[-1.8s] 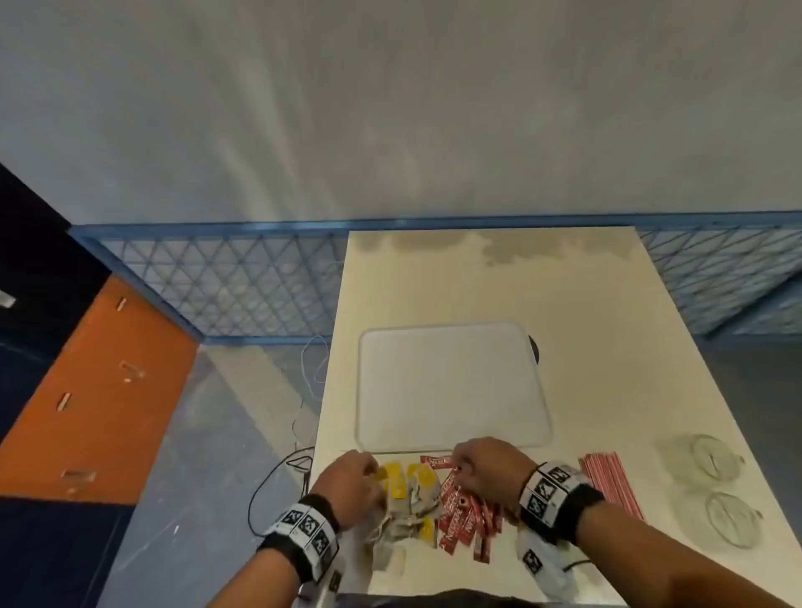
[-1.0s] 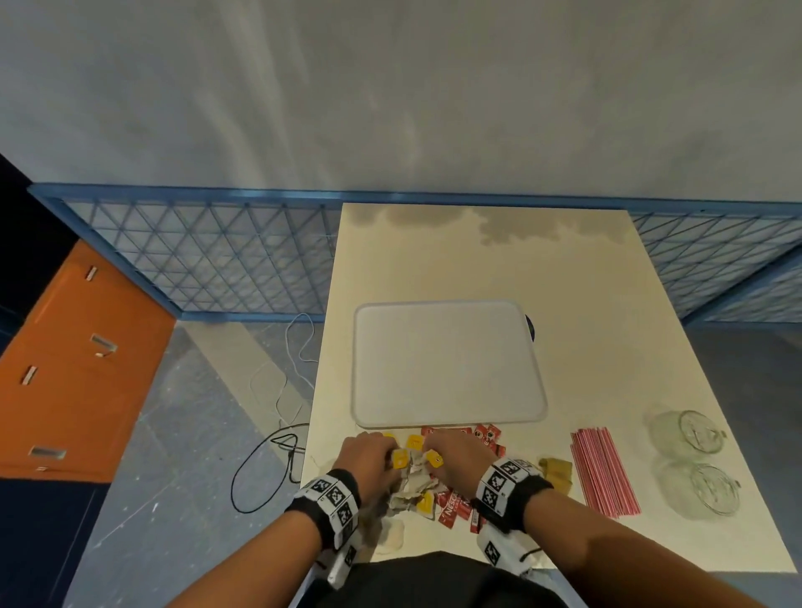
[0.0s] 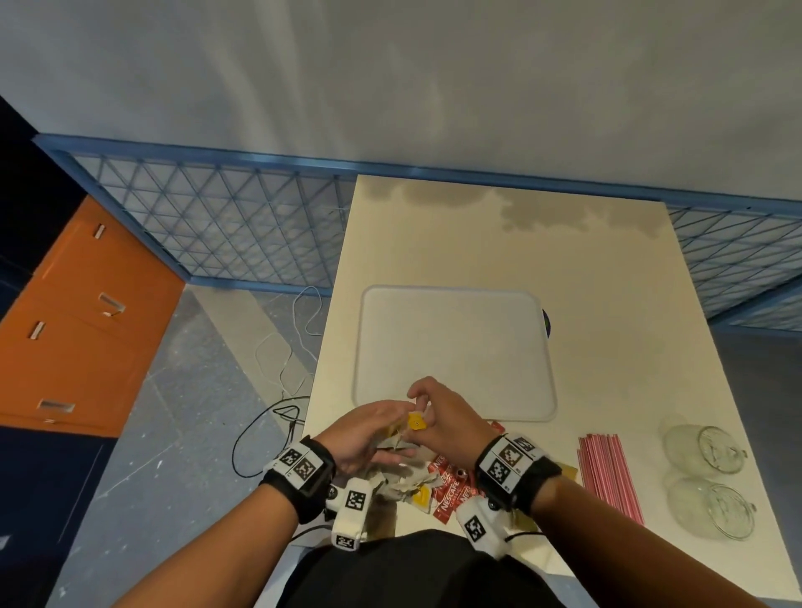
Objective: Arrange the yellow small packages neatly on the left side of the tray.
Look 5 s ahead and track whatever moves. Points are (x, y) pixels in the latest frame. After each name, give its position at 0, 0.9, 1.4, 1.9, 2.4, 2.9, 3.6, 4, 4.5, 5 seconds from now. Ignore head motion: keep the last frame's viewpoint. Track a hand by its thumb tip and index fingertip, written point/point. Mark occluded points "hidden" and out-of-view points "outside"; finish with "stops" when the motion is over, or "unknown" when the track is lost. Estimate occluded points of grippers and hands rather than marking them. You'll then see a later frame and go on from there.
tea bag with plain side up: hidden hidden hidden hidden (380, 320) (372, 289) stops
yellow-tagged tea bag: hidden hidden (425, 426) (422, 387) (415, 337) (396, 290) (387, 292) stops
left hand: (408, 410)/(421, 412) (387, 448)/(400, 441) (413, 423)/(418, 423) (400, 383)/(400, 391) (375, 326)/(377, 335) (367, 295)/(359, 303) (368, 295)/(360, 300) (368, 294)/(356, 295) (380, 279)/(382, 292) (387, 324)/(390, 301)
right hand: (404, 434)/(407, 400) (418, 466)/(420, 463) (425, 419)/(423, 424) (425, 388)/(421, 389) (426, 336)/(423, 341) (401, 284)/(398, 289) (393, 288)/(395, 294) (391, 285)/(396, 293) (393, 286)/(393, 290) (401, 316)/(398, 306)

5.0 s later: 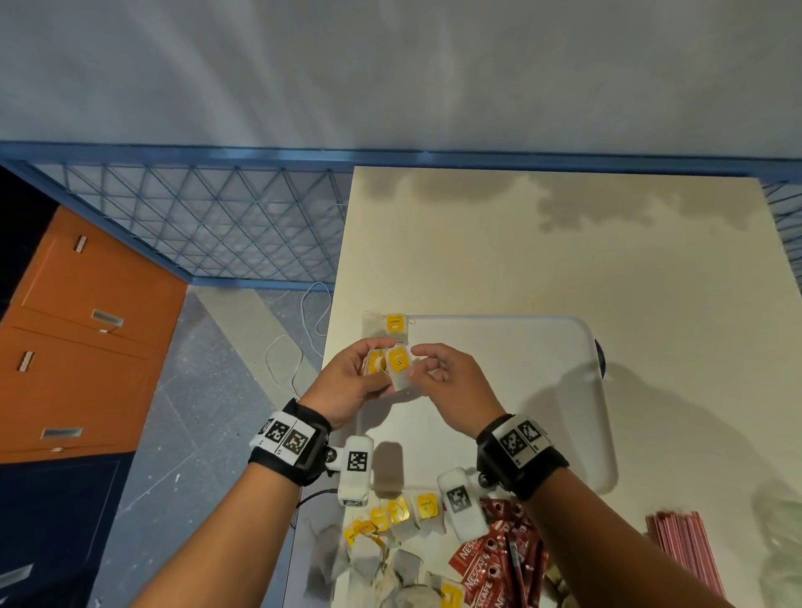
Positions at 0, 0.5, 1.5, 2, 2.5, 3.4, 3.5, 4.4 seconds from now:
yellow-tagged tea bag: (399, 365) (408, 347) (416, 323) stops
yellow-tagged tea bag: hidden (364, 348) (360, 352) (360, 355) (325, 359) (348, 361) (354, 361) (400, 348)
yellow-tagged tea bag: hidden hidden hidden hidden hidden (326, 375) (330, 375) (356, 364)
left hand: (394, 381)/(397, 349) (385, 355)/(390, 344) (377, 358)/(382, 347) (378, 356)/(381, 352) (333, 370)/(341, 353) (352, 369)/(346, 363) (354, 371)/(351, 365) (377, 373)/(377, 365)
right hand: (412, 369)/(409, 355) (421, 346)/(418, 352) (417, 321)/(423, 327) (388, 358)/(388, 362) (382, 356)/(394, 372) (376, 353)/(386, 361) (385, 352)/(385, 364) (403, 352)/(404, 359)

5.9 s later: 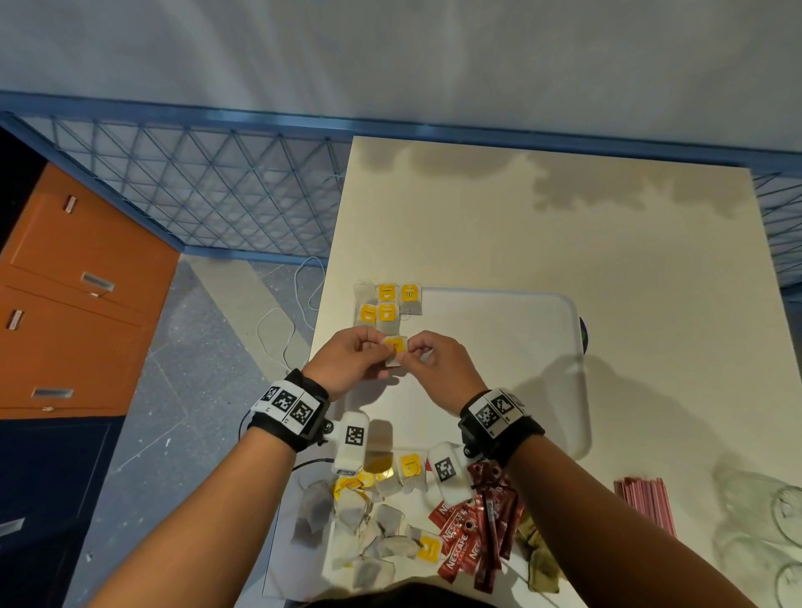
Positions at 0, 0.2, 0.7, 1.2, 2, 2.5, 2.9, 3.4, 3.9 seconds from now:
yellow-tagged tea bag: (395, 349) (395, 347) (407, 318) (407, 317) (412, 312) stops
left hand: (390, 348)/(391, 347) (390, 346)/(386, 344) (374, 329)/(385, 325) (375, 329)/(388, 326) (345, 392)/(348, 376) (350, 415)/(348, 400) (381, 502)/(383, 479) (386, 494)/(390, 498) (395, 492)/(395, 485)
right hand: (401, 355)/(407, 357) (402, 350)/(404, 349) (414, 318)/(420, 322) (412, 315)/(420, 321) (434, 402)/(438, 388) (430, 442)/(430, 426) (417, 501)/(413, 476) (417, 486)/(423, 489) (433, 488)/(425, 485)

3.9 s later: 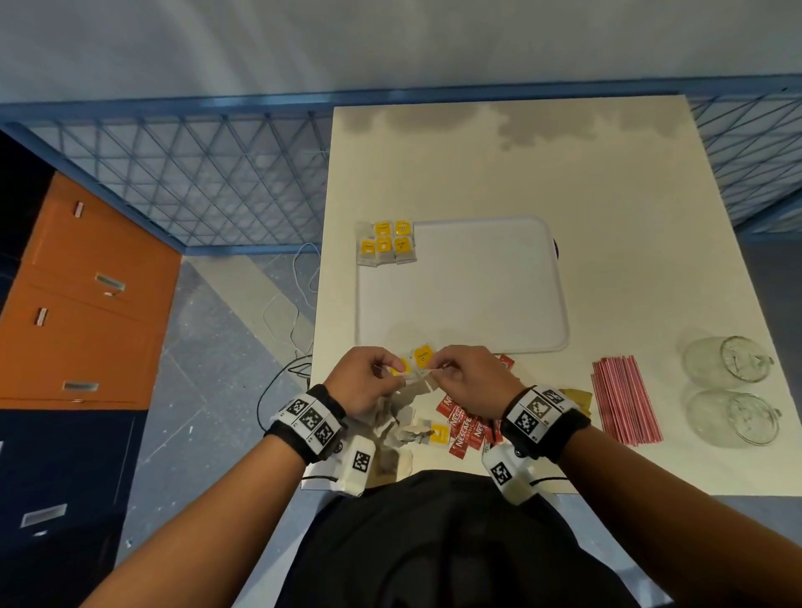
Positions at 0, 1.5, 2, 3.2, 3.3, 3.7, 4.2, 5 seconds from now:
yellow-tagged tea bag: (424, 359) (421, 391) (411, 335) (406, 265) stops
yellow-tagged tea bag: (399, 369) (389, 391) (390, 346) (386, 289) (384, 288) (379, 277) (381, 264) (385, 262)
yellow-tagged tea bag: hidden (374, 381) (369, 343) (365, 288) (363, 288) (361, 282) (354, 284) (368, 270)
left hand: (403, 380)/(403, 372) (391, 387)/(388, 387) (390, 337)/(388, 339) (384, 290)/(377, 280) (382, 291)/(376, 282) (376, 280)/(371, 274) (355, 283)/(356, 269) (371, 271)/(369, 261)
right hand: (434, 371)/(428, 371) (419, 400)/(416, 396) (416, 332)/(413, 333) (406, 260)/(418, 261) (404, 257)/(419, 259) (384, 279)/(389, 288) (386, 268)/(392, 274) (397, 267)/(405, 270)

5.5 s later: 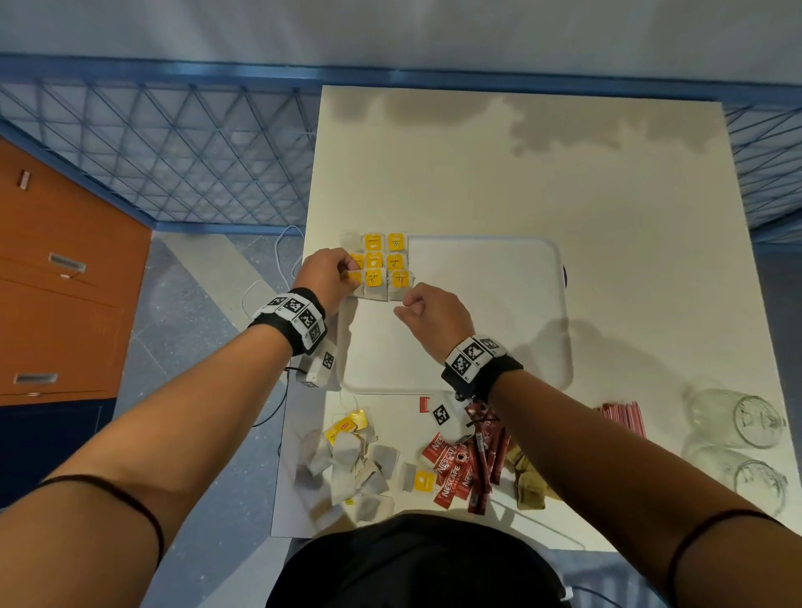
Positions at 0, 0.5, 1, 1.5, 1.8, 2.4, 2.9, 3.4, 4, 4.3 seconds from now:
yellow-tagged tea bag: (420, 480) (420, 480) (420, 480) (420, 480) (410, 457) (418, 413) (428, 403) (422, 385) (410, 363) (393, 340)
bunch of yellow-tagged tea bags: (355, 456) (355, 456) (368, 460) (384, 451) (386, 442) (380, 425) (382, 419) (383, 404) (378, 394) (367, 372)
left hand: (353, 284)/(355, 274) (361, 321)/(352, 303) (377, 486)/(378, 421) (376, 475)/(386, 428) (387, 459)/(391, 431) (386, 439)/(379, 427) (388, 430)/(396, 421) (397, 413)/(401, 381) (394, 376)/(399, 373) (378, 354)/(382, 353)
right hand: (399, 307)/(407, 307) (397, 374)/(399, 356) (413, 487)/(398, 458) (413, 476)/(407, 460) (414, 458)/(414, 449) (427, 422)/(423, 415) (424, 416)/(408, 401) (416, 393)/(404, 388) (406, 367)/(391, 358) (389, 342)/(387, 330)

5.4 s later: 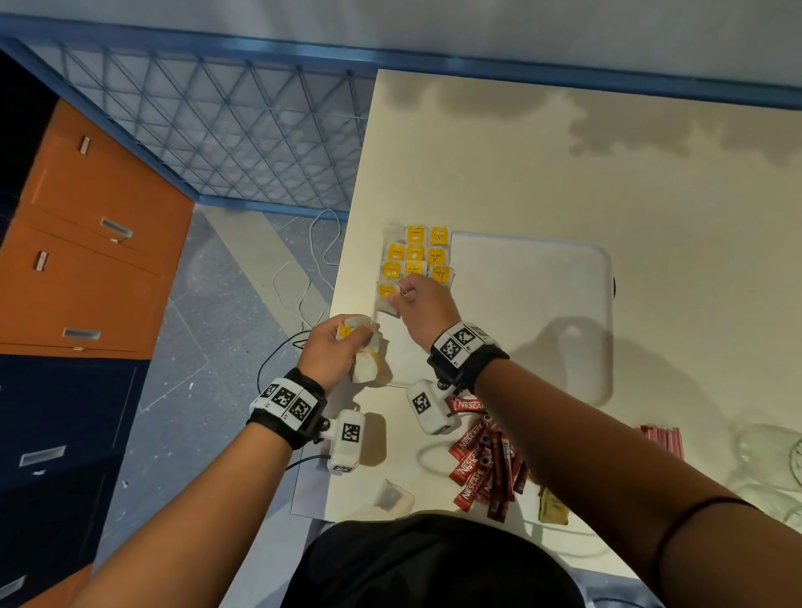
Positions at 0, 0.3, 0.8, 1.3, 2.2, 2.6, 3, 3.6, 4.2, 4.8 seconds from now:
yellow-tagged tea bag: hidden hidden (382, 354) (394, 346) (413, 316) (408, 335) (409, 334) (416, 316) (408, 294) (411, 295)
bunch of yellow-tagged tea bags: (361, 343) (359, 345) (364, 348) (374, 341) (384, 343) (379, 338) (378, 338) (370, 337) (370, 340) (376, 340)
left hand: (367, 327)/(371, 321) (366, 332)/(369, 322) (372, 353)/(379, 325) (385, 343)/(388, 320) (398, 325)/(398, 321) (397, 331)/(393, 317) (400, 334)/(394, 314) (378, 329)/(380, 315) (372, 337)/(379, 318) (377, 329)/(385, 318)
right hand: (387, 294)/(395, 300) (392, 291)/(399, 294) (380, 293)/(390, 297) (397, 336)/(395, 329) (421, 320)/(429, 316) (418, 353)/(412, 347) (424, 339)/(419, 333) (418, 315)/(424, 325) (410, 292)/(421, 301) (389, 333)/(405, 352)

